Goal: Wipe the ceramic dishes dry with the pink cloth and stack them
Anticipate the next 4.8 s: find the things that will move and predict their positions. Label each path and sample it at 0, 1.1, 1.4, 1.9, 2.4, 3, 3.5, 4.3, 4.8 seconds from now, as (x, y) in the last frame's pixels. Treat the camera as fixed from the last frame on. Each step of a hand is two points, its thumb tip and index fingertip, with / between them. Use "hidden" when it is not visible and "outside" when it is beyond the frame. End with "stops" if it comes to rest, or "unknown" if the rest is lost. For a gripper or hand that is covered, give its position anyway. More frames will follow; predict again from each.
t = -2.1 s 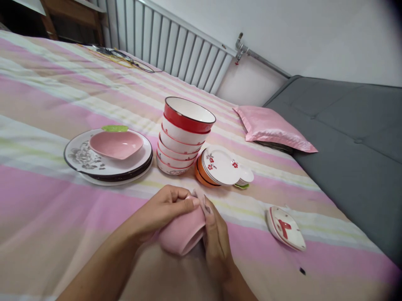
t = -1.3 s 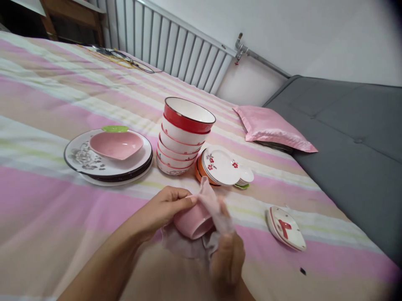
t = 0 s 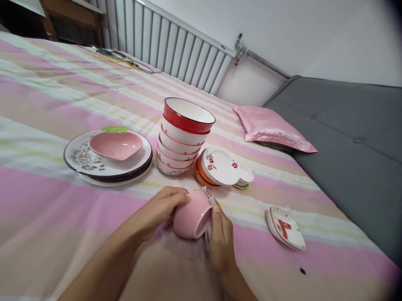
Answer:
small pink ceramic bowl: (192, 216) (185, 222) (183, 222) (181, 226) (199, 209) (199, 225) (186, 224) (188, 218) (190, 216)
pale pink cloth: (200, 242) (201, 204) (201, 203) (208, 214) (218, 226) (221, 220) (194, 198) (207, 205) (209, 206)
left hand: (193, 199)/(177, 207) (191, 201)/(177, 207) (191, 196)/(185, 204) (205, 211)/(195, 214) (206, 211)/(198, 205) (204, 231)/(204, 217) (197, 222)/(196, 214) (202, 212)/(195, 204) (202, 211)/(194, 204)
right hand: (216, 206)/(208, 190) (205, 216)/(203, 191) (205, 211)/(198, 194) (218, 205)/(206, 214) (239, 203)/(229, 196) (233, 205)/(225, 196) (191, 225)/(189, 198) (204, 213)/(206, 190) (204, 212)/(210, 190)

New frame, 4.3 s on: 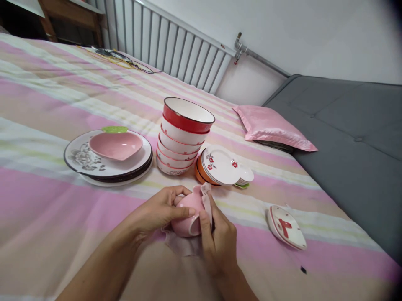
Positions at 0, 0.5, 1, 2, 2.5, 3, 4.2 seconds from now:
pale pink cloth: (207, 205) (209, 205) (203, 203) (202, 196) (205, 230) (198, 201) (193, 205)
left hand: (202, 211)/(195, 203) (202, 211)/(194, 203) (202, 208)/(197, 202) (194, 219)/(200, 203) (197, 217)/(200, 203) (191, 202)/(188, 204) (191, 199)/(186, 201)
right hand: (204, 212)/(206, 190) (205, 212)/(210, 189) (200, 219)/(204, 194) (205, 215)/(202, 193) (215, 206)/(202, 214) (206, 217)/(200, 196) (199, 219)/(194, 201)

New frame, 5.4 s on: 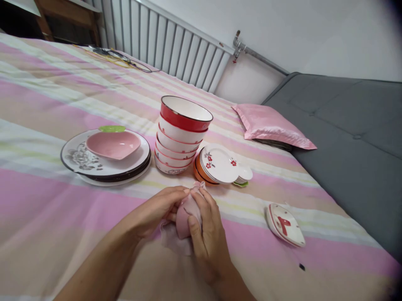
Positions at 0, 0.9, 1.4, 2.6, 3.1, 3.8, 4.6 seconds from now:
small pink ceramic bowl: (184, 221) (181, 224) (173, 236) (190, 233) (192, 223) (190, 224) (188, 225)
pale pink cloth: (192, 207) (193, 225) (185, 233) (195, 212) (204, 205) (186, 222) (203, 209)
left hand: (194, 192)/(193, 200) (188, 181)/(181, 203) (193, 188)/(189, 206) (189, 237)/(180, 239) (198, 231)/(196, 231) (183, 238)/(194, 230) (200, 229)/(199, 218)
right hand: (193, 217)/(193, 191) (190, 239)/(189, 205) (178, 256)/(178, 217) (207, 217)/(195, 195) (213, 201)/(198, 194) (183, 250)/(177, 212) (210, 203)/(196, 193)

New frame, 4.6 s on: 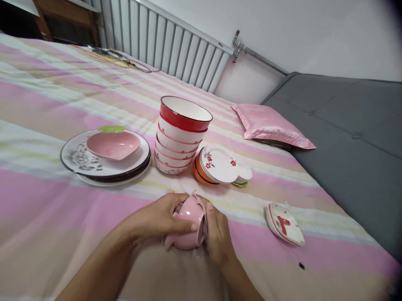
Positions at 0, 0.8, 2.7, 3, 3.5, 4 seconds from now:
small pink ceramic bowl: (188, 225) (190, 205) (188, 237) (189, 237) (192, 236) (195, 219)
pale pink cloth: (203, 209) (197, 209) (203, 212) (211, 216) (201, 214) (203, 230)
left hand: (200, 229)/(199, 218) (201, 216)/(198, 212) (208, 248)/(198, 235) (212, 249)/(204, 242) (210, 236)/(197, 231) (201, 221)/(197, 219)
right hand: (210, 203)/(196, 193) (197, 225)/(201, 192) (208, 225)/(205, 190) (215, 233)/(226, 194) (205, 225)/(207, 195) (214, 207)/(210, 185)

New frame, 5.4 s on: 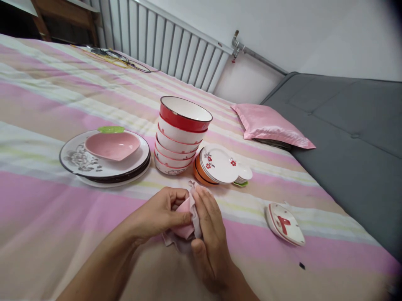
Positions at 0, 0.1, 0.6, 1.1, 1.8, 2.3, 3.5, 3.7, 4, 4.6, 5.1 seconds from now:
small pink ceramic bowl: (185, 219) (185, 217) (188, 212) (183, 214) (181, 215) (185, 210) (179, 210) (180, 210) (180, 210) (184, 207) (185, 203)
pale pink cloth: (195, 214) (196, 214) (197, 238) (194, 238) (190, 209) (195, 204) (195, 233) (195, 234) (202, 229) stops
left hand: (196, 222)/(187, 215) (199, 222)/(189, 214) (201, 219)/(193, 211) (203, 204)/(197, 207) (189, 227)/(190, 207) (189, 211)/(193, 197) (188, 200)/(182, 191) (188, 201)/(183, 192) (190, 204)/(185, 191) (191, 204)/(188, 185) (190, 199)/(190, 182)
right hand: (193, 243)/(198, 196) (197, 235)/(200, 193) (207, 212)/(208, 187) (192, 216)/(199, 190) (196, 226)/(193, 192) (197, 223)/(201, 188) (211, 213)/(199, 212) (211, 214)/(200, 217) (221, 206)/(215, 211) (232, 204)/(213, 190) (211, 202)/(211, 189)

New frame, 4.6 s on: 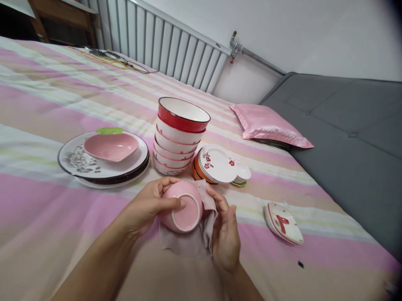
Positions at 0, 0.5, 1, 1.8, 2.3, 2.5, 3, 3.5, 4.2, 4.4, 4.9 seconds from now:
small pink ceramic bowl: (182, 207) (183, 204) (184, 212) (188, 213) (189, 218) (190, 222) (192, 224) (193, 216) (190, 206) (187, 197) (188, 192)
pale pink cloth: (202, 230) (202, 231) (206, 227) (209, 222) (210, 219) (211, 219) (215, 213) (213, 227) (198, 242) (196, 232) (202, 226)
left hand: (189, 204)/(187, 185) (189, 199)/(189, 182) (191, 215)/(196, 195) (196, 213)/(199, 195) (197, 223)/(203, 196) (197, 228)/(206, 203) (201, 227)/(208, 203) (200, 215)/(204, 196) (192, 200)/(197, 183) (188, 193)/(191, 177) (194, 205)/(196, 176)
right hand: (230, 204)/(211, 190) (210, 202)/(209, 189) (210, 202)/(203, 197) (215, 202)/(206, 201) (213, 202)/(206, 202) (215, 202)/(208, 208) (221, 202)/(214, 208) (220, 200)/(214, 210) (216, 202)/(210, 209) (215, 203)/(210, 215) (227, 195)/(216, 194)

